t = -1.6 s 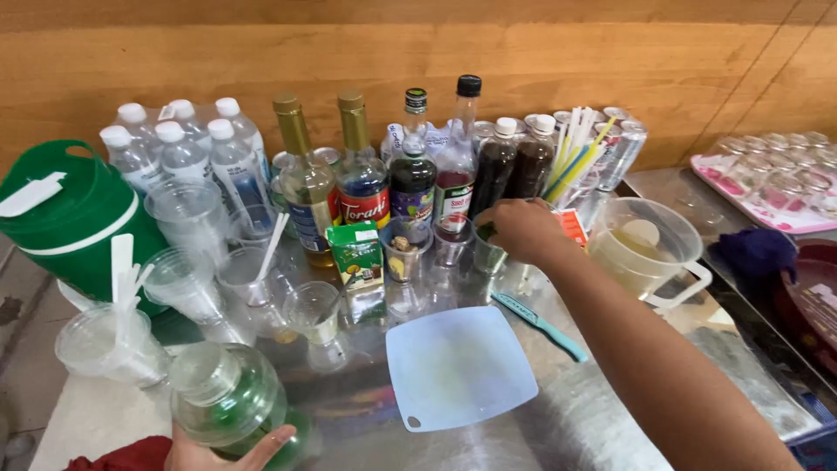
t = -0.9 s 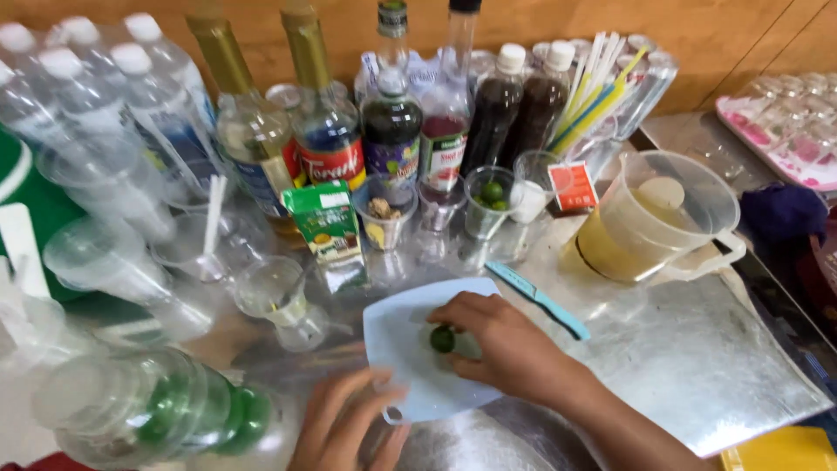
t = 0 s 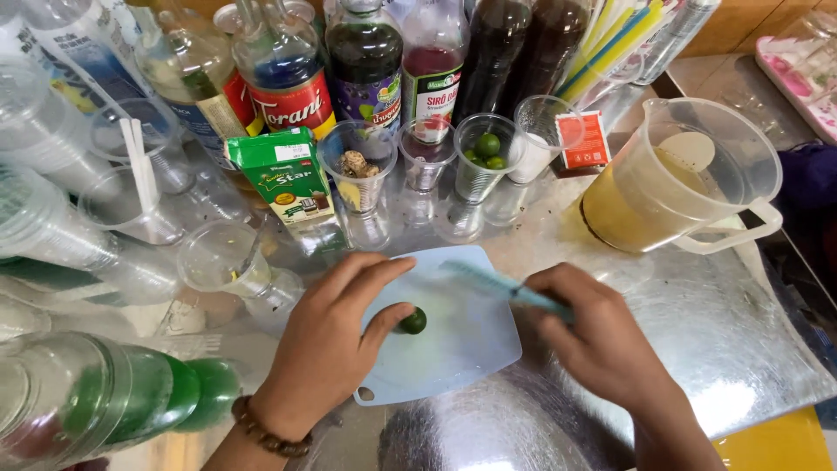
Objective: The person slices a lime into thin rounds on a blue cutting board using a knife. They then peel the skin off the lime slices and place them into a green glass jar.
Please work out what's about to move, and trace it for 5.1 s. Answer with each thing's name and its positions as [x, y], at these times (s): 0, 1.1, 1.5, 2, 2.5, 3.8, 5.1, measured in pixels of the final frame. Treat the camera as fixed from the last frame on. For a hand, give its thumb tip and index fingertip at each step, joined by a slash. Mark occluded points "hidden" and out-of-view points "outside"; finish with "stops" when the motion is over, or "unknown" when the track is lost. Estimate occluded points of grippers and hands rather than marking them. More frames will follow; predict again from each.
teal-handled knife: [526, 296] [495, 357] [456, 367] [470, 364] [468, 357] [447, 355] [450, 347]
teal knife sheath: [476, 277] [395, 214] stops
left hand: [409, 307]/[410, 258] [410, 341]/[410, 327] [411, 344]/[397, 313] [413, 346]/[398, 296] [412, 348]/[400, 293] [419, 333]/[416, 315] [417, 329]/[415, 307]
right hand: [544, 318]/[523, 302] [501, 385]/[492, 344] [467, 396]/[452, 355] [483, 386]/[463, 348] [483, 377]/[460, 343] [455, 381]/[449, 355] [470, 374]/[455, 346]

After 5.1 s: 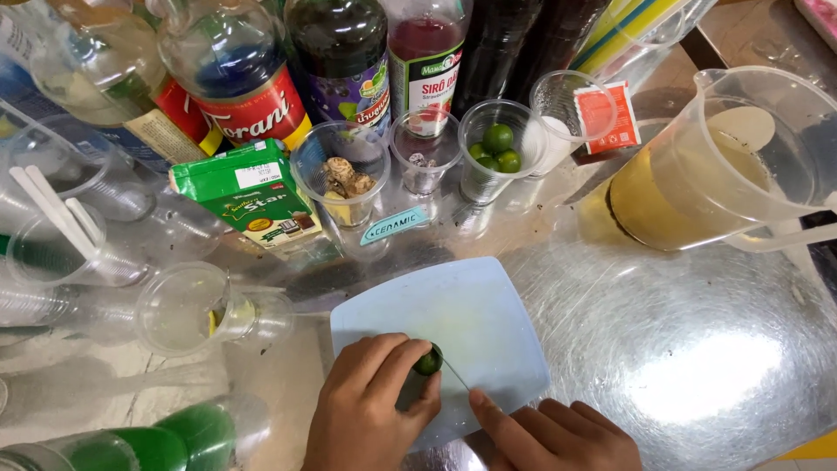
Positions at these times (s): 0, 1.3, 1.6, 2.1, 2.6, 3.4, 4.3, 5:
teal-handled knife: [472, 391] [467, 391] [445, 364] [447, 368] [481, 400] [446, 375] [460, 386] [447, 368]
right hand: [498, 424]/[478, 392] [492, 423]/[471, 396] [473, 400]/[453, 367] [476, 407]/[454, 372] [504, 432]/[485, 409] [471, 412]/[452, 384] [480, 421]/[463, 395] [471, 412]/[453, 373]

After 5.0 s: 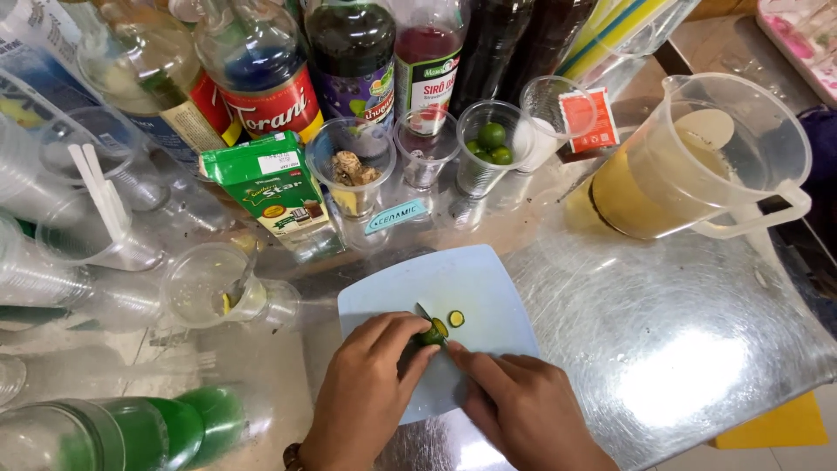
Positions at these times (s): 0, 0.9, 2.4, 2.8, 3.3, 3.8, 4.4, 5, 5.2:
teal-handled knife: [446, 343] [467, 371] [439, 337] [440, 336] [467, 386] [472, 378] [459, 365] [486, 383] [464, 376]
right hand: [469, 382]/[452, 347] [489, 411]/[472, 374] [470, 379]/[448, 347] [462, 380]/[447, 341] [487, 426]/[471, 388] [480, 416]/[474, 374] [476, 406]/[461, 367] [495, 423]/[488, 378] [479, 418]/[468, 379]

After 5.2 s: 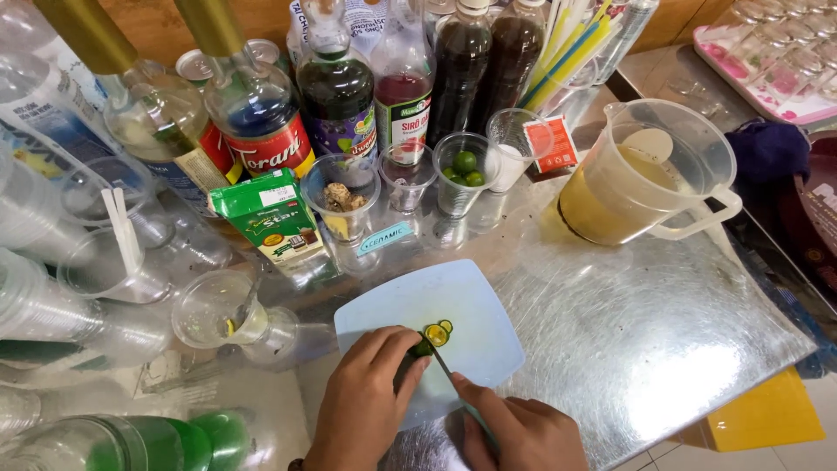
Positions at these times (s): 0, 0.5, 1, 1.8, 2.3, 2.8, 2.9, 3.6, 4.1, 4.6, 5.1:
small green lime: [420, 345] [417, 346] [418, 347] [419, 346] [421, 346] [402, 337] [395, 331] stops
teal-handled knife: [454, 378] [435, 357] [434, 355] [434, 353] [465, 385] [491, 389] [502, 384] [492, 373] [498, 373] [503, 377] [506, 383]
left hand: [426, 361]/[420, 338] [423, 361]/[417, 342] [424, 360]/[420, 341] [424, 360]/[421, 341] [423, 364]/[417, 343] [413, 358]/[401, 323] [399, 350]/[396, 318] [413, 362]/[419, 354] [416, 363]/[423, 347] [414, 364]/[424, 350] [417, 366]/[415, 362]
right hand: [470, 416]/[458, 380] [463, 398]/[442, 365] [457, 400]/[442, 362] [454, 396]/[439, 358] [477, 423]/[467, 382] [500, 415]/[491, 374] [513, 408]/[503, 370] [511, 393]/[494, 368] [519, 389]/[502, 369] [527, 393]/[510, 374] [529, 401]/[515, 380]

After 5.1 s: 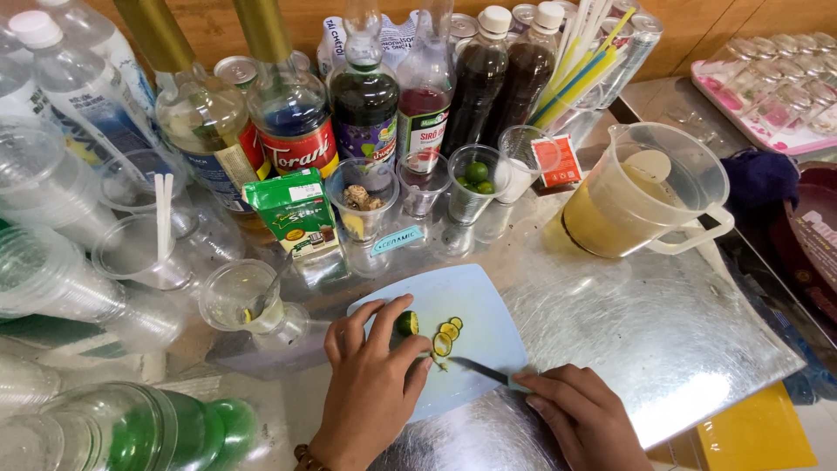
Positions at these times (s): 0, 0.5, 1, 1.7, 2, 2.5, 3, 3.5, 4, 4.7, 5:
teal-handled knife: [510, 381] [498, 375] [503, 364] [497, 363] [505, 360] [500, 375] [522, 388] [491, 431] [520, 460] [521, 465] [505, 454]
left hand: [426, 361]/[424, 357] [426, 362]/[426, 364] [425, 366]/[421, 372] [424, 371]/[425, 373] [428, 371]/[428, 366] [429, 370]/[420, 377] [425, 360]/[417, 359] [440, 403]/[430, 405] [444, 406]/[432, 406] [444, 402]/[435, 400] [446, 400]/[436, 400]
right hand: [532, 399]/[519, 379] [518, 393]/[505, 364] [525, 377]/[510, 358] [520, 372]/[503, 359] [524, 368]/[511, 354] [520, 385]/[506, 369] [542, 407]/[527, 378] [500, 452]/[500, 427] outside/[530, 458] outside/[529, 465] outside/[514, 451]

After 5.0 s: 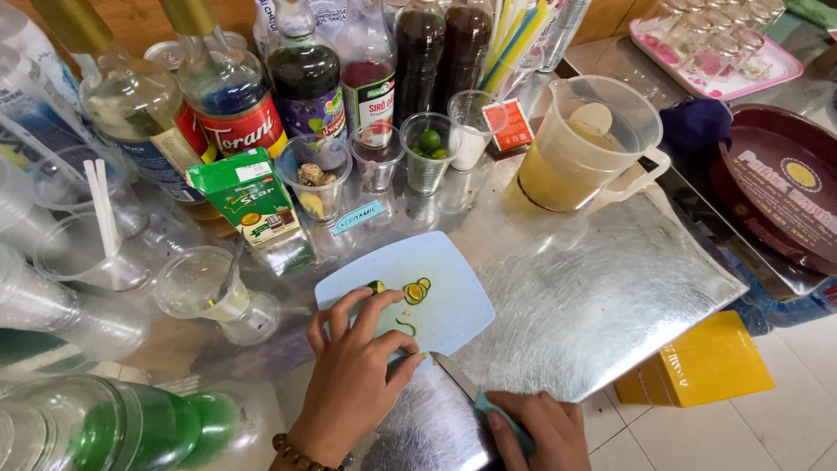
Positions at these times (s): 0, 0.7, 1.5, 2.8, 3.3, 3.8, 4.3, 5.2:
teal-handled knife: [480, 400] [498, 397] [510, 345] [498, 358] [477, 375] [477, 350] [477, 339] [446, 358]
left hand: [419, 359]/[410, 361] [416, 360]/[410, 361] [417, 360]/[411, 361] [424, 360]/[411, 358] [425, 359]/[411, 356] [425, 361]/[423, 348] [429, 355]/[424, 343] [428, 358]/[415, 347]
right hand: [493, 415]/[488, 397] [511, 413]/[508, 395] [542, 353]/[524, 333] [521, 377]/[512, 353] [501, 392]/[489, 369] [503, 365]/[482, 328] [504, 350]/[483, 323] [446, 375]/[447, 343]

